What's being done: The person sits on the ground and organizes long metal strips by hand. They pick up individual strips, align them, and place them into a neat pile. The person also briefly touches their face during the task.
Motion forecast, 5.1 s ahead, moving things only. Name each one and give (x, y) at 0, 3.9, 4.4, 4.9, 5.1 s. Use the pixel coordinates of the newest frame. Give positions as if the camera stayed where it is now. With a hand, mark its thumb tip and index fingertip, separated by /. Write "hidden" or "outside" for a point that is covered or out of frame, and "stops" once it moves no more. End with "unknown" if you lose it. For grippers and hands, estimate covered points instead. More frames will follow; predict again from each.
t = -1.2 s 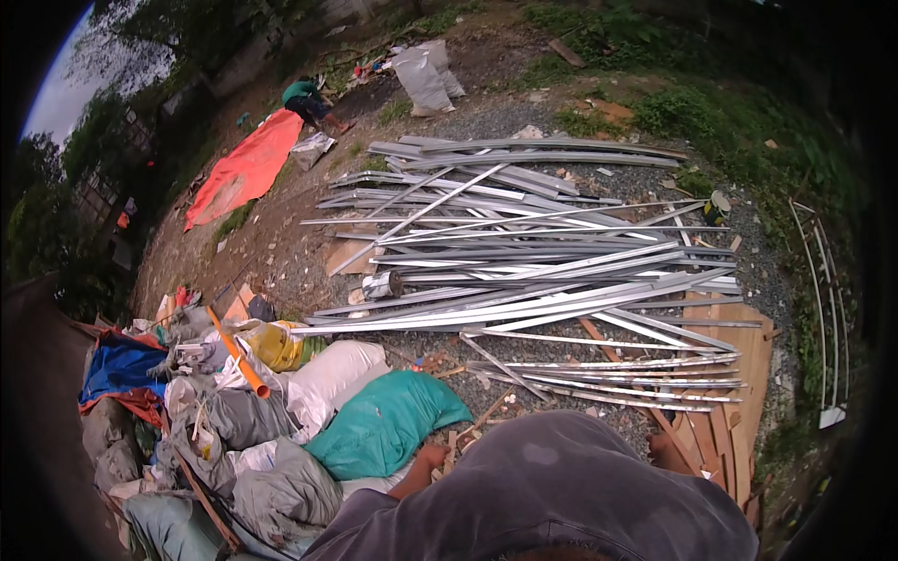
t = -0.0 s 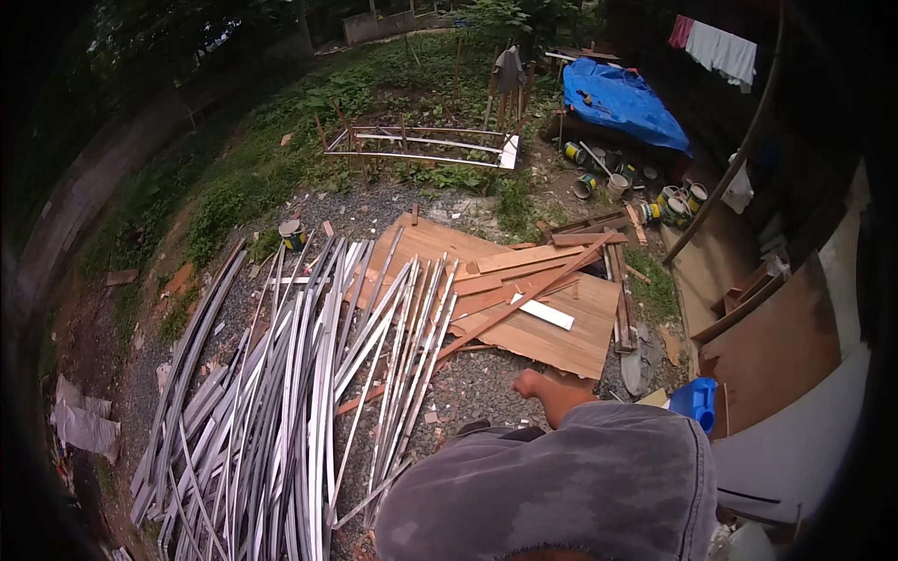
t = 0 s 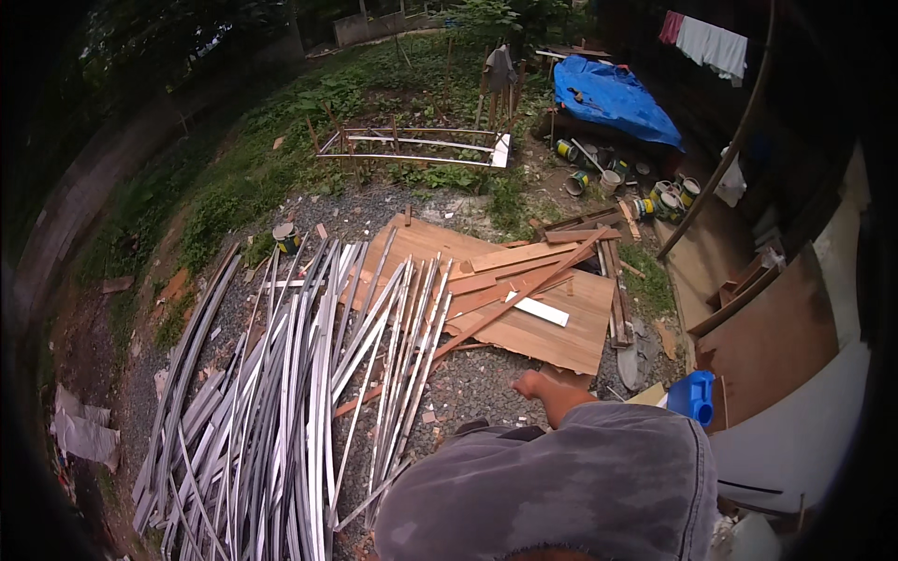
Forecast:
right hand: (516, 394)/(519, 391) outside/(121, 540) (250, 553)/(169, 541) (214, 415)/(119, 317) (356, 307)/(356, 292)

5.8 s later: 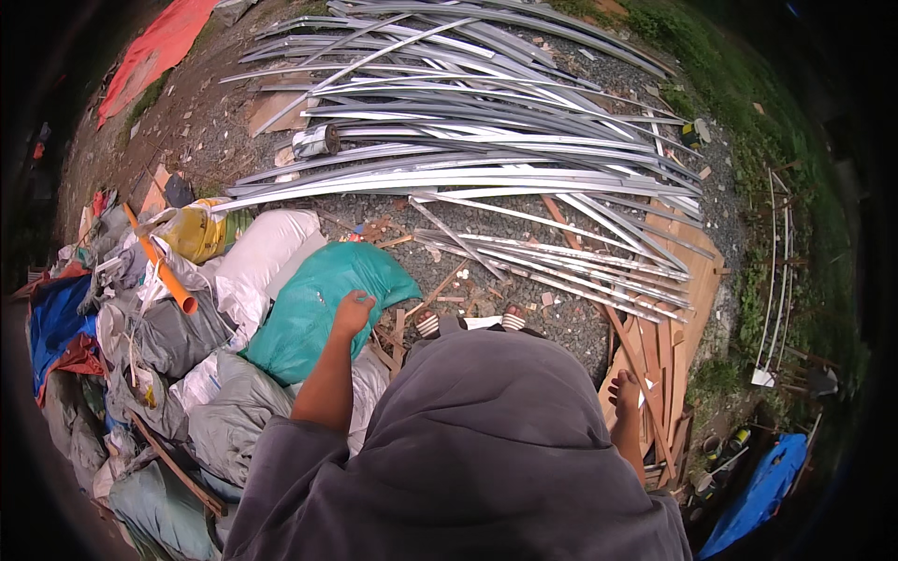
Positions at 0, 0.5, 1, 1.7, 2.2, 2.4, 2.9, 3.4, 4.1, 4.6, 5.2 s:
left hand: (371, 298)/(362, 294) (398, 360)/(386, 355) (382, 330)/(374, 330) (363, 347)/(359, 347) (390, 314)/(384, 310) (379, 332)/(371, 330) (380, 336)/(373, 333) (369, 339)/(364, 338) (444, 357)/(437, 355) (513, 384)/(493, 387) (528, 340)/(518, 337)
right hand: (620, 371)/(618, 371) (589, 390)/(588, 389) (605, 352)/(602, 353) (582, 391)/(580, 396) (584, 381)/(582, 385) (581, 391)/(579, 393) (583, 388)/(582, 391) (579, 406)/(577, 409) (612, 367)/(612, 366) (634, 378)/(629, 379) (615, 362)/(615, 365)

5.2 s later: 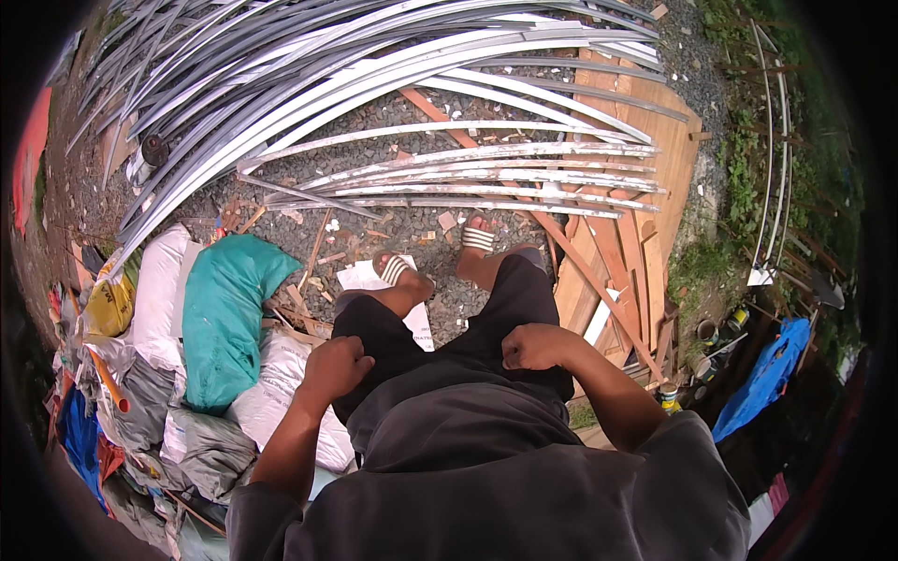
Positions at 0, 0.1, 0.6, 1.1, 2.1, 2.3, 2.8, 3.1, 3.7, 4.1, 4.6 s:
short gray metal strip: (309, 196) (309, 196) (309, 196) (309, 196) (320, 196) (321, 205) (318, 216) (293, 219) (315, 208) (325, 215) (338, 211)
long white metal strip: (442, 126) (442, 126) (442, 126) (442, 126) (402, 129) (405, 138) (404, 157) (422, 148) (423, 137) (419, 144) (421, 146)
bundle of long white metal strips: (470, 177) (470, 177) (470, 177) (433, 175) (441, 171) stops
left hand: (369, 362)/(356, 358) (369, 309)/(359, 305) (389, 216)/(379, 211) (393, 187)/(386, 177) (340, 189)/(333, 201) (338, 196)/(330, 212) (329, 205)/(322, 222) (319, 217)/(312, 213) (320, 204)/(307, 212) (335, 210)/(320, 219) (350, 207)/(332, 217)
right hand: (510, 365)/(514, 362) (502, 302)/(507, 301) (464, 193)/(467, 186) (453, 196)/(453, 191) (468, 129)/(464, 121) (468, 137)/(462, 130) (460, 152)/(453, 143) (440, 151)/(435, 144) (459, 140)/(454, 134) (464, 143)/(457, 136) (471, 142)/(464, 134)

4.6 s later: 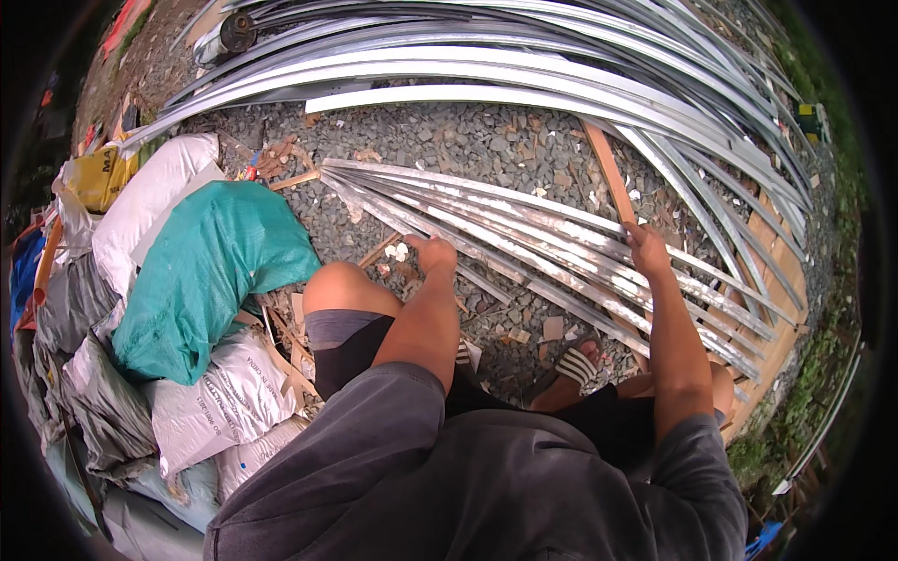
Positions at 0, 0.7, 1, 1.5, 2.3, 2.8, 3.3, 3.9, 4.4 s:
short gray metal strip: (414, 236) (424, 226) (427, 226) (431, 228) (436, 230) (461, 248) stops
long white metal strip: (564, 210) (565, 221) (565, 230) (563, 229) (560, 259) hidden hidden hidden hidden
bundle of long white metal strips: (554, 252) (554, 252) (557, 259) (554, 257) (551, 273) (559, 275) (562, 275) stops
left hand: (432, 238)/(400, 238) (441, 221)/(411, 234) (444, 222)/(438, 227) (447, 225)/(437, 233) (449, 224)/(449, 231) (437, 210)/(408, 194) (505, 247)/(509, 232) (509, 246)/(514, 228) (507, 246)/(519, 225)
right hand: (630, 240)/(625, 225) (613, 255)/(620, 233) (603, 267)/(614, 253) (608, 270)/(614, 257) (606, 290)/(601, 285) (601, 292)/(600, 279) (600, 286)/(599, 283) (607, 292)/(606, 290) (611, 293)/(611, 289)

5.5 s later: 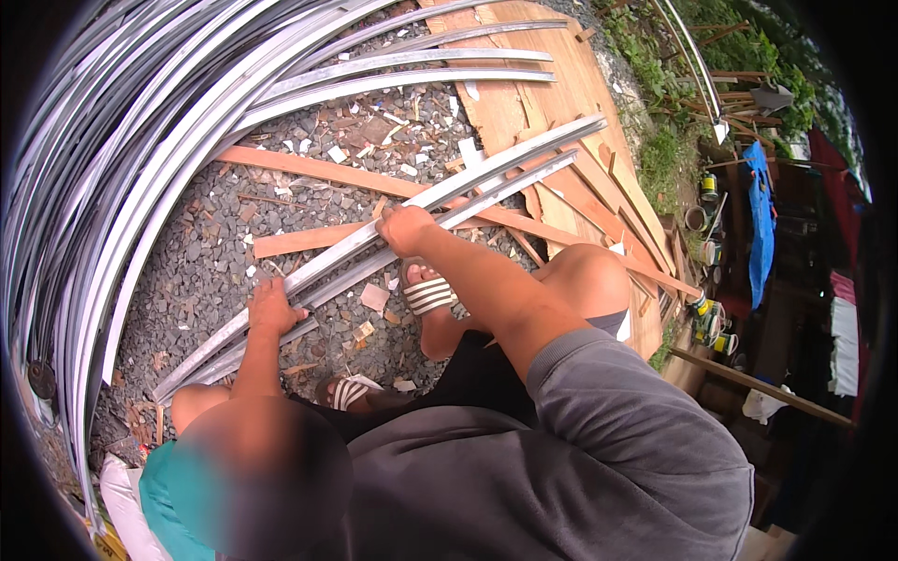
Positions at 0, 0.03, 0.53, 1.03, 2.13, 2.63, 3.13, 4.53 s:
left hand: (303, 312)/(278, 281) (304, 312)/(279, 280) (297, 307)/(284, 281) (293, 303)/(284, 280) (286, 309)/(278, 288) (296, 308)/(288, 270) (320, 295)/(306, 260) (323, 279)/(304, 265)
right hand: (394, 236)/(390, 230) (395, 235)/(389, 228) (397, 222)/(384, 204) (403, 249)/(388, 211) (402, 248)/(390, 208) (402, 242)/(402, 214) (408, 243)/(404, 223) (408, 246)/(400, 223)

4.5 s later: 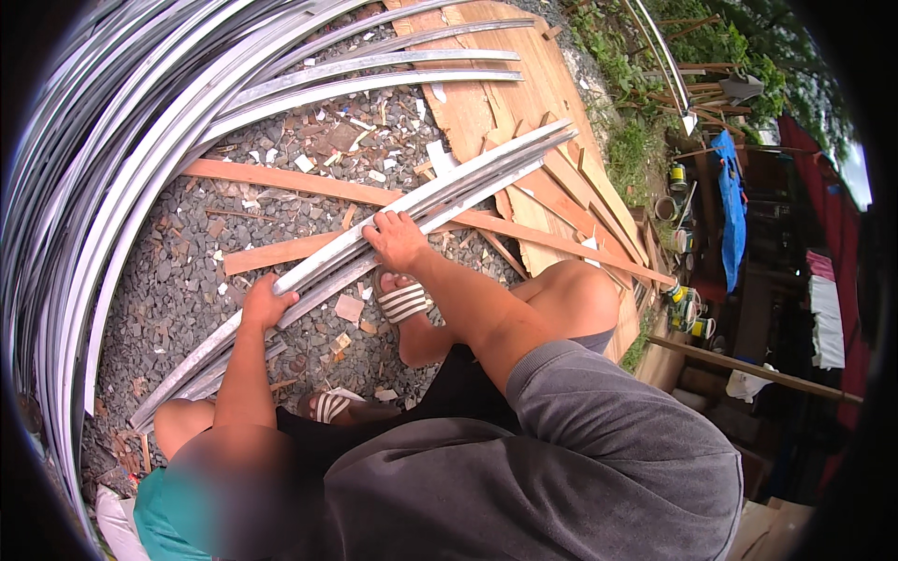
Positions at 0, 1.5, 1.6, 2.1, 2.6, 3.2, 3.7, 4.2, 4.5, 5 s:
bundle of long white metal strips: (348, 252) (355, 251) (354, 252) (352, 256) (342, 263) (334, 274) (322, 283) (284, 287) (279, 290) (287, 280)
left hand: (296, 297)/(276, 283) (292, 293)/(278, 287) (293, 296)/(279, 289) (295, 298)/(280, 290) (305, 323)/(284, 283) (295, 317)/(292, 285) (297, 308)/(299, 275) (281, 304)/(282, 270) (269, 291)/(232, 273) (216, 360)/(222, 358)
right hand: (380, 259)/(371, 235) (388, 270)/(385, 239) (389, 268)/(385, 239) (388, 269)/(385, 241) (381, 261)/(362, 236) (383, 248)/(367, 236) (384, 245)/(365, 232) (381, 239)/(353, 220) (372, 241)/(345, 222) (369, 241)/(343, 224)

